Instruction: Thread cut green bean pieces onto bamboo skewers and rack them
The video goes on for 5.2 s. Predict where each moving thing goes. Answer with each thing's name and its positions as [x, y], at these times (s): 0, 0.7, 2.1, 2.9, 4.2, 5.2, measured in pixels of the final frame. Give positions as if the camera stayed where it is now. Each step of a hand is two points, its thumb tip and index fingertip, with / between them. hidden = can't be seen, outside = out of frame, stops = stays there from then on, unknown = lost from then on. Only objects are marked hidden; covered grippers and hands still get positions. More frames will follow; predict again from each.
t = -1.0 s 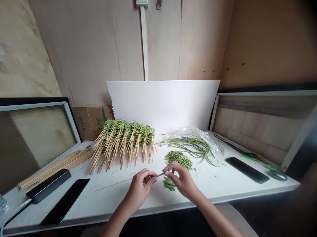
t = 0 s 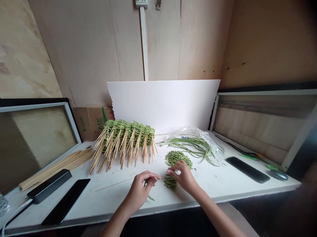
left hand: [157, 176]/[161, 179] [162, 181]/[161, 182] [157, 178]/[160, 179] [157, 179]/[158, 178] [160, 179]/[162, 183] [156, 179]/[158, 178]
right hand: [166, 170]/[167, 172] [161, 177]/[160, 179] [168, 170]/[169, 174] [163, 175]/[162, 175] [167, 169]/[168, 171] [162, 174]/[162, 176]

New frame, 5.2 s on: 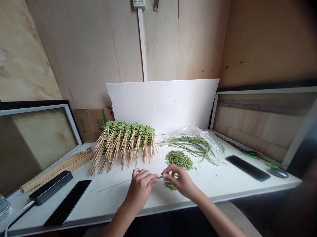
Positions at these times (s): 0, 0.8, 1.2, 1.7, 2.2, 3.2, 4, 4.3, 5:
cut green bean piece: hidden hidden hidden hidden hidden hidden [158, 172] [159, 175] [163, 180]
left hand: [156, 178]/[159, 178] [161, 179]/[163, 185] [158, 178]/[160, 175] [158, 180]/[157, 170] [158, 174]/[160, 176] [164, 183]/[164, 195] [155, 171]/[155, 171] [157, 174]/[156, 173] [162, 180]/[161, 179]
right hand: [163, 174]/[163, 176] [163, 175]/[163, 177] [167, 172]/[168, 174] [160, 177]/[160, 177] [162, 175]/[160, 173] [164, 177]/[165, 181] [183, 153]/[179, 152] [188, 163]/[187, 166] [166, 178]/[163, 176]

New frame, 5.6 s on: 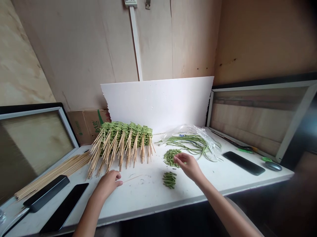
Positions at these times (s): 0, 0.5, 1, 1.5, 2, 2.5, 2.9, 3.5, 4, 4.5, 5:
bamboo skewer: [120, 182] [126, 174] [141, 167] [146, 168] [146, 168] [148, 169] [148, 168] [154, 171] [158, 170] [157, 171] [151, 166]
cut green bean piece: [175, 157] [173, 159] [171, 159] [171, 160] [172, 160] [171, 159] [173, 157] [166, 164] [163, 167] [161, 167] [156, 164]
left hand: [121, 181]/[121, 179] [123, 175]/[124, 178] [137, 169]/[139, 169] [142, 172]/[144, 172] [141, 172]/[145, 173] [143, 172]/[147, 173] [143, 173]/[147, 173] [148, 176]/[151, 178] [152, 177]/[155, 179] [152, 175]/[154, 181] [147, 171]/[149, 175]
right hand: [173, 157]/[174, 159] [173, 156]/[172, 159] [174, 156]/[171, 159] [173, 157]/[169, 159] [173, 157]/[170, 160] [173, 157]/[170, 159] [175, 156]/[173, 157] [167, 164]/[167, 166] [163, 167]/[163, 169] [163, 167]/[162, 170] [169, 176]/[171, 178]

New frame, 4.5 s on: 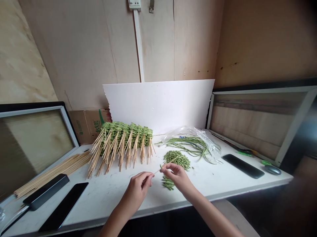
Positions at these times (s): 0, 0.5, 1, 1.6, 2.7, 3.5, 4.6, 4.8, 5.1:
bamboo skewer: [158, 172] [151, 167] [152, 166] [154, 170] [156, 171] [153, 167] [154, 170] stops
cut green bean piece: hidden hidden [173, 160] [172, 158] [163, 168] [158, 164] [159, 167] stops
left hand: [152, 175]/[153, 182] [147, 172]/[149, 175] [146, 172]/[149, 174] [148, 174]/[150, 176] [150, 177]/[155, 176] [148, 173]/[151, 173] stops
right hand: [163, 167]/[162, 171] [169, 177]/[170, 179] [173, 159]/[171, 162] [177, 155]/[174, 156] [167, 164]/[164, 166] [174, 172]/[172, 174] [178, 156]/[176, 160] [180, 154]/[176, 155] [178, 154]/[174, 156]

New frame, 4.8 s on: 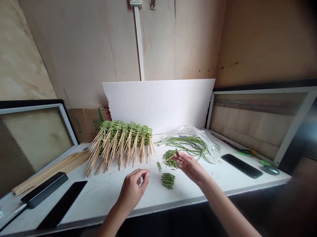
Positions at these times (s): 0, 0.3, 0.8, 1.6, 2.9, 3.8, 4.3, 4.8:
cut green bean piece: [177, 153] [175, 155] [176, 157] [167, 166] [177, 154] stops
right hand: [179, 153]/[175, 154] [178, 153]/[174, 155] [177, 154]/[174, 156] [169, 162]/[166, 164] [179, 154]/[178, 151] [179, 154]/[176, 152] stops

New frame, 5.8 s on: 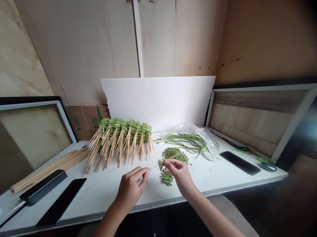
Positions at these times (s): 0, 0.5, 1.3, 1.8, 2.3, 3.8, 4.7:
cut green bean piece: [159, 165] [157, 163] [154, 161] [155, 161] [156, 163] [157, 166] [159, 166]
cut green bean piece: [161, 165] [159, 162] [156, 161] [157, 160] [157, 162] [158, 165] [160, 166]
cut green bean piece: [163, 163] [161, 162] [157, 161] [159, 161] [159, 163] [160, 165] [162, 166]
cut green bean piece: hidden hidden [170, 165] [175, 152] [174, 154] [175, 157] [165, 163]
right hand: [166, 161]/[163, 163] [170, 156]/[164, 158] [170, 167]/[169, 166] [178, 152]/[174, 150] [175, 153]/[172, 154] [176, 156]/[175, 155] [166, 161]/[165, 164]

